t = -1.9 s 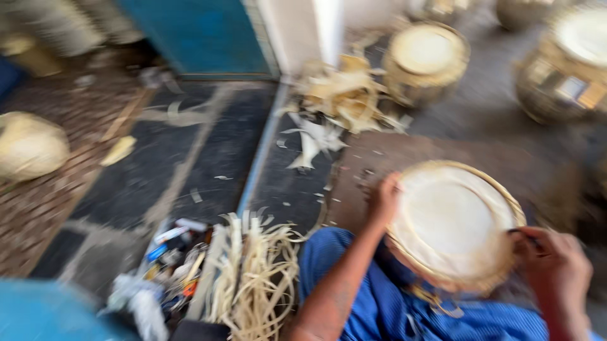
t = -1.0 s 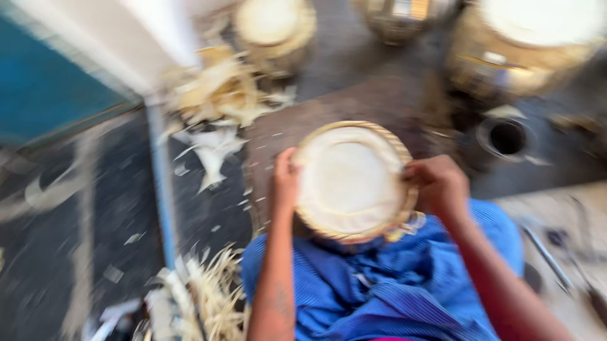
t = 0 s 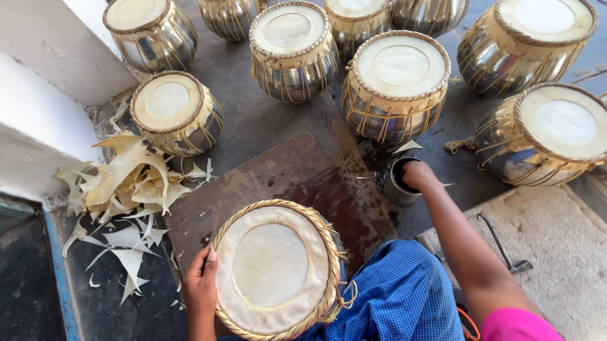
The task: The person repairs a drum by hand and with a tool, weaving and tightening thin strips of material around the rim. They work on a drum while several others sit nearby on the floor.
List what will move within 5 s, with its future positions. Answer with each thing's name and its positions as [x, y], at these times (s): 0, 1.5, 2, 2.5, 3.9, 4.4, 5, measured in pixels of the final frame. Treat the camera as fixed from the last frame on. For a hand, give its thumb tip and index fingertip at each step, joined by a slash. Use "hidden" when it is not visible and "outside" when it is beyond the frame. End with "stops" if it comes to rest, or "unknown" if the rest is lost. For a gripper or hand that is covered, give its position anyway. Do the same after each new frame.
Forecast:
tabla drum with braided rim and blue shell: [277, 270] [276, 261] [272, 260] [275, 256] [279, 256] stops
small dark wet cloth: hidden [274, 191] [274, 205] hidden hidden [285, 195] [335, 248]
left hand: [213, 254]/[211, 247] [215, 242]/[213, 235] [212, 245]/[213, 239] [217, 239]/[218, 234] [216, 240]/[216, 233] [217, 246]/[215, 241] [224, 223]/[223, 219]
right hand: [404, 180]/[403, 173] [274, 202]/[258, 186] [273, 209]/[268, 202] [296, 206]/[292, 200] [331, 231]/[319, 226] [285, 198]/[277, 189] [338, 262]/[332, 251]

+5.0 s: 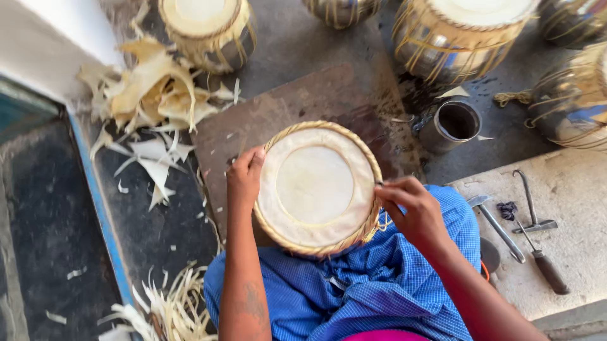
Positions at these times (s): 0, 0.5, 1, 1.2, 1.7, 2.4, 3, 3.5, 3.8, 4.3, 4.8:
small dark wet cloth: [380, 186] [323, 123] [320, 122] [319, 122] hidden hidden hidden [361, 132] [316, 112] [327, 116] [337, 119]
left hand: [263, 151]/[260, 148] [258, 151]/[255, 148] [257, 163]/[249, 169] [268, 150]/[258, 138] [260, 149]/[257, 145] [269, 147]/[264, 139] [264, 146]/[259, 139] [274, 154]/[258, 137] [275, 151]/[265, 138] [276, 157]/[267, 146] [283, 152]/[270, 135]
right hand: [382, 199]/[377, 188] [324, 127]/[317, 118] [359, 135]/[358, 124] [317, 124]/[311, 117] [374, 175]/[369, 164] [380, 186]/[375, 172] [364, 157]/[366, 152] [359, 138]/[353, 125] [316, 120]/[311, 109] [385, 194]/[382, 184] [332, 124]/[328, 113]

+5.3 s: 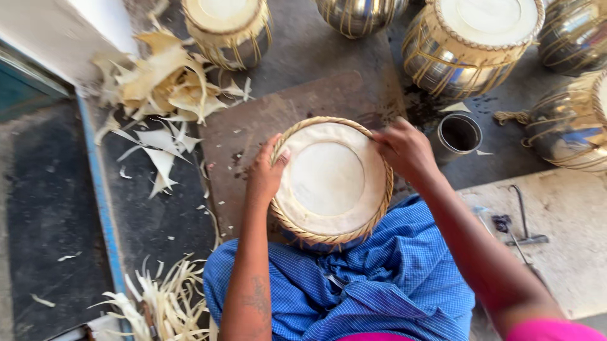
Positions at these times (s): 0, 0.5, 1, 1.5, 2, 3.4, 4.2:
left hand: [290, 152]/[278, 136] [289, 151]/[278, 133] [286, 154]/[274, 139] [276, 148]/[270, 141] [271, 150]/[266, 143] [270, 152]/[267, 143] [269, 144]/[267, 137]
right hand: [376, 144]/[377, 138] [362, 129]/[359, 119] [389, 162]/[385, 157] [386, 214]/[383, 204] [382, 167]/[381, 159] [376, 151]/[374, 143] [388, 161]/[386, 154]

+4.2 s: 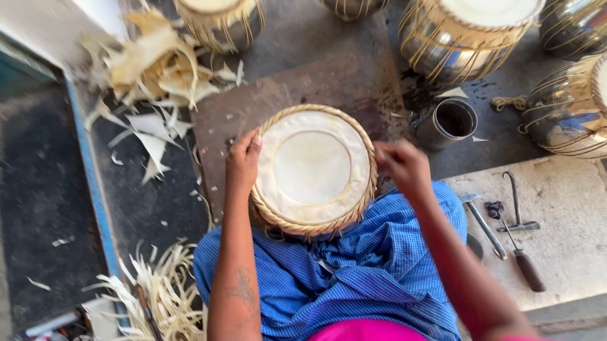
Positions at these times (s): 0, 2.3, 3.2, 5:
tabla drum with braided rim and blue shell: [313, 172] [302, 162] [287, 176] [304, 147]
small dark wet cloth: hidden hidden [409, 161] [475, 176]
awl with wooden handle: [526, 265] [526, 265] [526, 265] [462, 161]
left hand: [259, 136]/[257, 129] [233, 139]/[261, 134] [218, 159]/[240, 154] [232, 224]/[211, 212]
right hand: [378, 154]/[377, 148] [242, 171]/[235, 167] [412, 160]/[415, 153] [450, 181]/[468, 160]

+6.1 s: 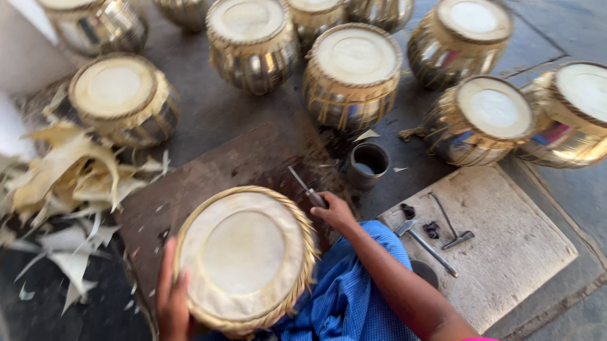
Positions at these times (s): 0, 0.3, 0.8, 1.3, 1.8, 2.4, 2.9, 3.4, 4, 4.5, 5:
tabla drum with braided rim and blue shell: [245, 260] [241, 258] [222, 264] [222, 264] [222, 264] [244, 252] [233, 246] [229, 252] [226, 248] [230, 240] [238, 239]
awl with wooden handle: [314, 197] [313, 197] [317, 197] [319, 202] [323, 205] [316, 201] [319, 202] [374, 163] [370, 150] [352, 191] [255, 234]
left hand: [185, 271]/[172, 242] [181, 247]/[182, 217] [112, 303]/[107, 287] outside outside [195, 222]/[194, 204] [176, 280]/[162, 274] [190, 298]/[164, 297] [208, 292]/[199, 278] [213, 300]/[208, 280] [220, 299]/[216, 279]
right hand: [313, 211]/[317, 195] [314, 210]/[318, 198] [321, 205]/[323, 194] [315, 208]/[319, 196] [315, 210]/[320, 199] [318, 211]/[321, 198] [318, 210]/[327, 198] [377, 165]/[383, 156] [371, 151]/[371, 143] [333, 185]/[333, 176] [253, 220]/[249, 212]

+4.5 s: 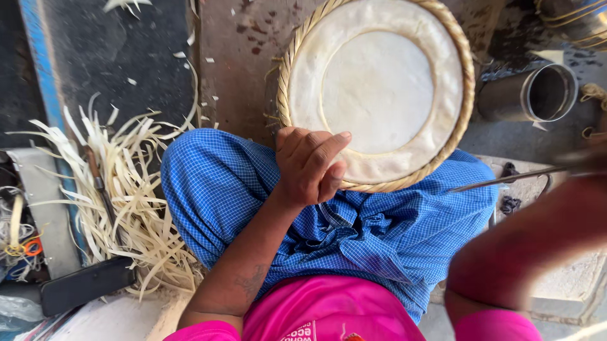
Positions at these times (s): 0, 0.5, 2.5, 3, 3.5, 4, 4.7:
tabla drum with braided rim and blue shell: [376, 95] [378, 98] [391, 105] stops
awl with wooden handle: [580, 165] [460, 133] [407, 145] stops
thin pale rawhide strip: hidden hidden hidden [65, 208] [369, 265] [484, 285] [570, 103]
left hand: [343, 164]/[347, 134] [348, 168]/[353, 138] [173, 166]/[167, 168] [69, 210]/[50, 187] [374, 279]/[376, 231] [418, 288]/[421, 273] [402, 294]/[406, 279]
right hand: [551, 132]/[564, 121] [475, 109]/[478, 92] [503, 177]/[483, 171] [454, 211]/[447, 203] [381, 241]/[381, 233] [422, 282]/[423, 275] [575, 107]/[583, 104]

